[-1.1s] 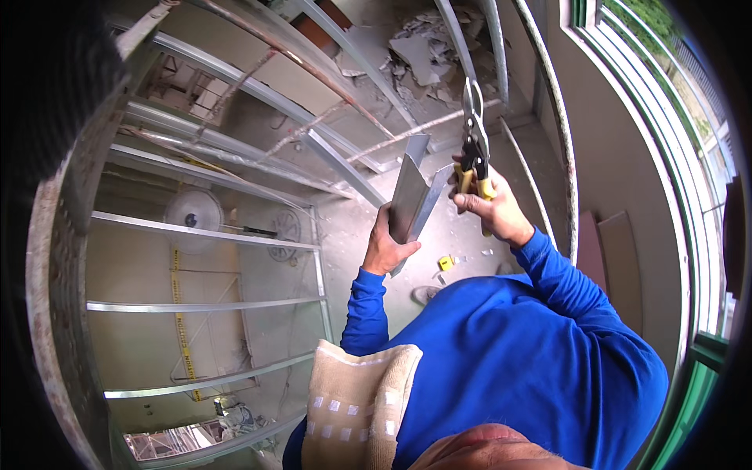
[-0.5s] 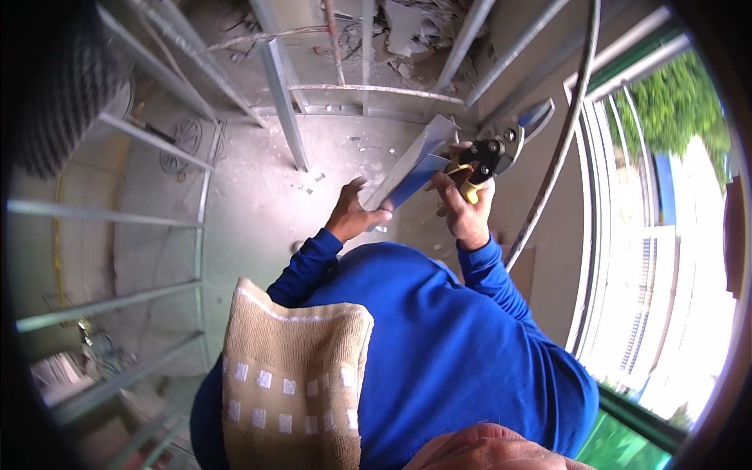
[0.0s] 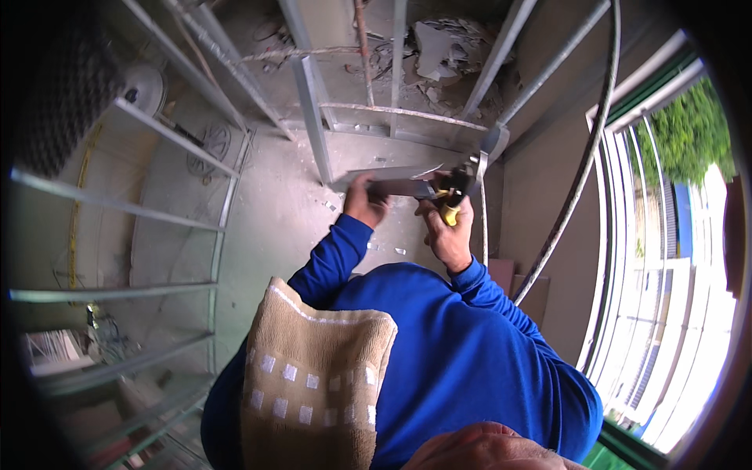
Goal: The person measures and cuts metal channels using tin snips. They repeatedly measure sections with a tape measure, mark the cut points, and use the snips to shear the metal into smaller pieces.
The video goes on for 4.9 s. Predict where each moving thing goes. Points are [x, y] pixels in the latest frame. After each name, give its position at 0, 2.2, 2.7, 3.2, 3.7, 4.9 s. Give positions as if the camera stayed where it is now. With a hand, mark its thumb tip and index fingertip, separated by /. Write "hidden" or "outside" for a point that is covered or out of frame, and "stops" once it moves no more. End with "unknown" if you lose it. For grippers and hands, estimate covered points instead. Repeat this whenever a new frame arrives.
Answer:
short silver metal channel: [388, 182] [282, 94] [293, 92] [276, 84] [286, 90] [295, 87]
yellow-handled tin snips: [464, 182] [392, 215] [392, 216] [391, 211] [392, 216] [388, 220]
left hand: [369, 169]/[372, 174] [306, 74]/[264, 70] [316, 77]/[287, 60] [295, 70]/[262, 55] [308, 76]/[276, 62] [318, 81]/[288, 61]
right hand: [424, 206]/[434, 182] [402, 259]/[394, 219] [400, 260]/[391, 214] [402, 260]/[393, 211] [400, 260]/[392, 213] [402, 263]/[388, 223]

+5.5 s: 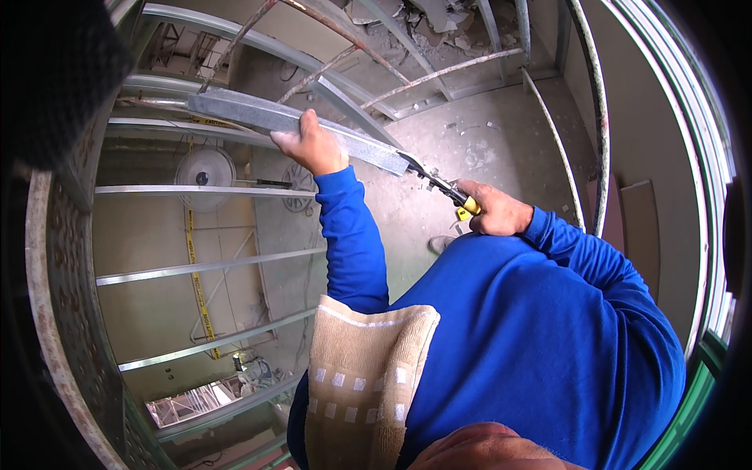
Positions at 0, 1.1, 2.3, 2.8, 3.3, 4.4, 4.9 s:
short silver metal channel: [301, 125] [305, 140] [310, 131] [314, 129] [325, 131] [318, 136] [317, 140]
yellow-handled tin snips: [445, 188] [447, 179] [449, 179] [449, 176] [472, 145] [467, 126] [450, 164]
left hand: [308, 112]/[283, 108] [291, 122]/[280, 123] [306, 114]/[285, 113] [306, 110]/[291, 109] [304, 116]/[307, 111] [300, 128]/[318, 121] [290, 131]/[301, 124]
right hand: [475, 223]/[453, 199] [471, 218]/[453, 180] [472, 215]/[454, 178] [475, 212]/[461, 190] [474, 181]/[466, 164] [465, 172]/[461, 129] [467, 209]/[459, 184]

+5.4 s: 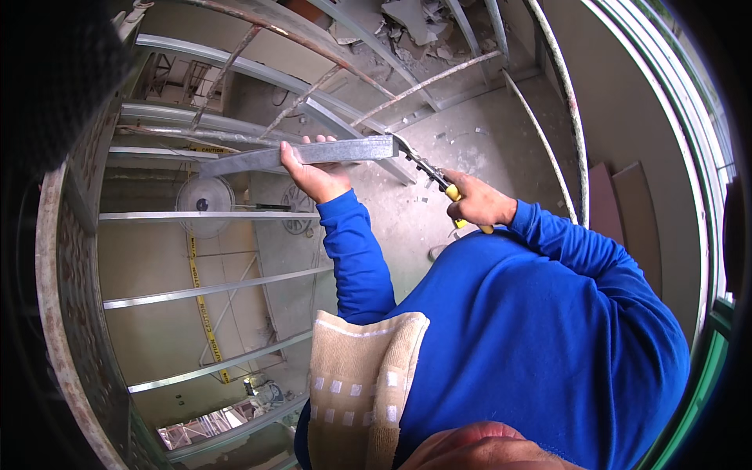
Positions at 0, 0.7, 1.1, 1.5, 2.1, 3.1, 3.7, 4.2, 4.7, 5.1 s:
short silver metal channel: [300, 154] [298, 155] [296, 159] [295, 158] [321, 133] [411, 158] [355, 164] [297, 149] [296, 148] [289, 149]
yellow-handled tin snips: [435, 175] [435, 174] [431, 183] [431, 184] [433, 119] [408, 181] [468, 150] [441, 179] stops
left hand: [279, 145]/[291, 139] [281, 145]/[287, 140] [282, 150]/[287, 145] [284, 148]/[289, 145] [374, 154]/[340, 136] [432, 174]/[451, 171] [327, 149]/[333, 150] [288, 128]/[262, 146] [288, 128]/[261, 149] [281, 128]/[255, 146]
right hand: [451, 211]/[439, 186] [449, 215]/[444, 198] [452, 222]/[443, 204] [454, 223]/[444, 207] [437, 169]/[437, 148] [424, 199]/[406, 179] [461, 194]/[434, 144] [466, 212]/[441, 181] [464, 215]/[437, 183] [462, 217]/[434, 182]

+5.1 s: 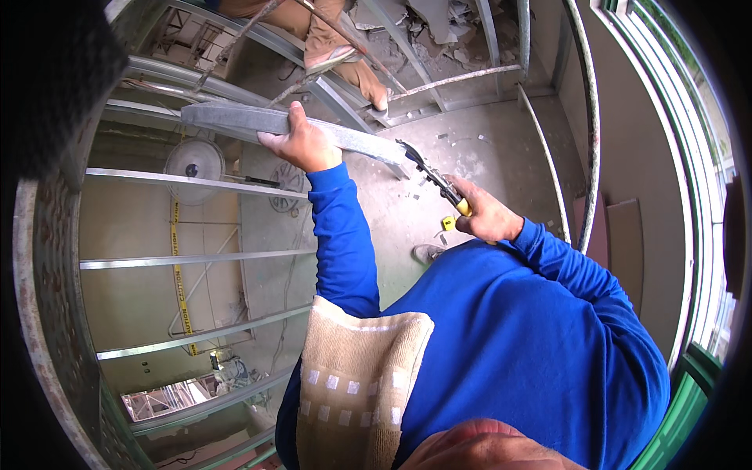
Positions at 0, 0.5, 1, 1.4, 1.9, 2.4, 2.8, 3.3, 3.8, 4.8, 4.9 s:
yellow-handled tin snips: [442, 183] [442, 189] [439, 193] stops
left hand: [293, 102]/[261, 116] [298, 109]/[268, 122] [293, 114]/[261, 127] [300, 117]/[262, 131] [306, 111]/[262, 118] [308, 105]/[266, 109] [311, 103]/[269, 106] [311, 106]/[271, 109] [313, 110]/[274, 113] stops
right hand: [462, 224]/[439, 184] [462, 228]/[439, 189] [459, 234]/[436, 194] [461, 238]/[438, 196] [465, 236]/[439, 196] [463, 233]/[440, 196] [458, 232]/[442, 198] [462, 231]/[439, 197] [464, 233]/[442, 199] [460, 237]/[444, 205] [460, 237]/[443, 206]

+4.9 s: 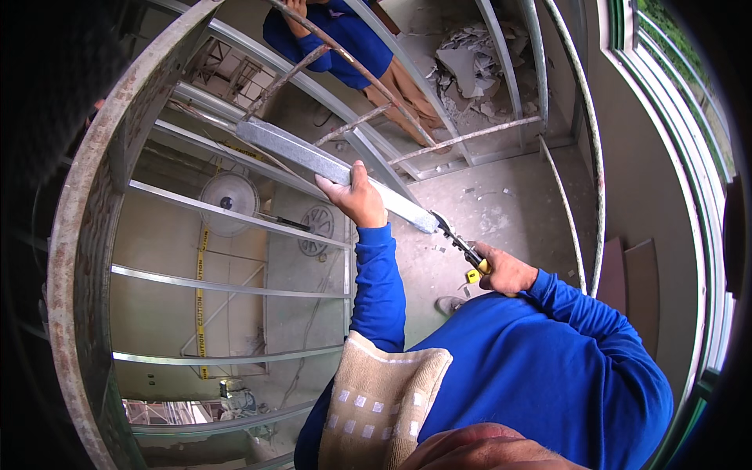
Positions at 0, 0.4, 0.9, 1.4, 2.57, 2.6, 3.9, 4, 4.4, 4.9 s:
short silver metal channel: [343, 173] [344, 175] [343, 175] [346, 173] [362, 194] [362, 193] [364, 176] [365, 177] [365, 180] [364, 190]
yellow-handled tin snips: [464, 247] [463, 249] [464, 249] [466, 245] [431, 252] [430, 252] [426, 238] [427, 239] [431, 246] [431, 257]
left hand: [357, 162]/[320, 161] [357, 164]/[321, 163] [357, 165]/[321, 163] [360, 161]/[323, 161] [373, 190]/[353, 189] [372, 188]/[352, 188] [376, 175]/[356, 171] [376, 176]/[357, 171] [376, 178]/[356, 174] [375, 187]/[355, 184]
right hand: [482, 284]/[467, 255] [482, 284]/[466, 256] [483, 283]/[467, 256] [486, 280]/[469, 252] [441, 276]/[440, 269] [438, 275]/[437, 267] [433, 263]/[431, 254] [434, 263]/[431, 254] [435, 268]/[433, 257] [436, 277]/[435, 270]

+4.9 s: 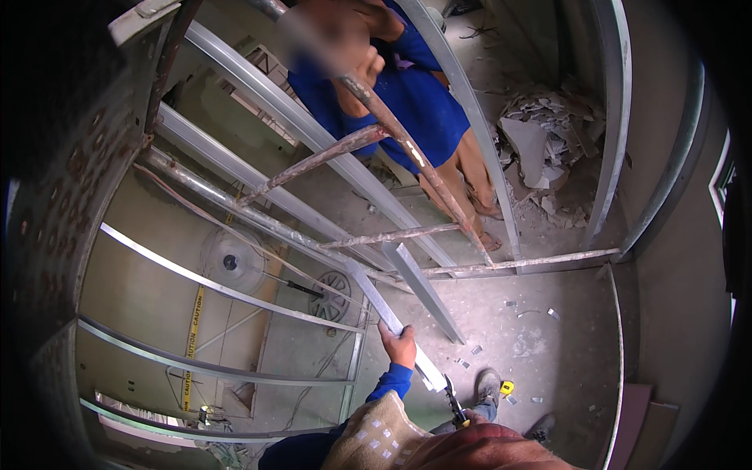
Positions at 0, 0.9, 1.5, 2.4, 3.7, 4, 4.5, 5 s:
short silver metal channel: [395, 327] [376, 369] [364, 370] [354, 374] [350, 376] stops
yellow-handled tin snips: [456, 407] [491, 450] [501, 452] stops
left hand: [410, 327]/[384, 315] [389, 360]/[343, 338] [379, 365]/[321, 337] [365, 369]/[307, 340] [363, 375]/[301, 346] [363, 377]/[302, 348] stops
right hand: [455, 433]/[456, 420] outside/[491, 451] outside/[496, 456] outside/[495, 449] stops

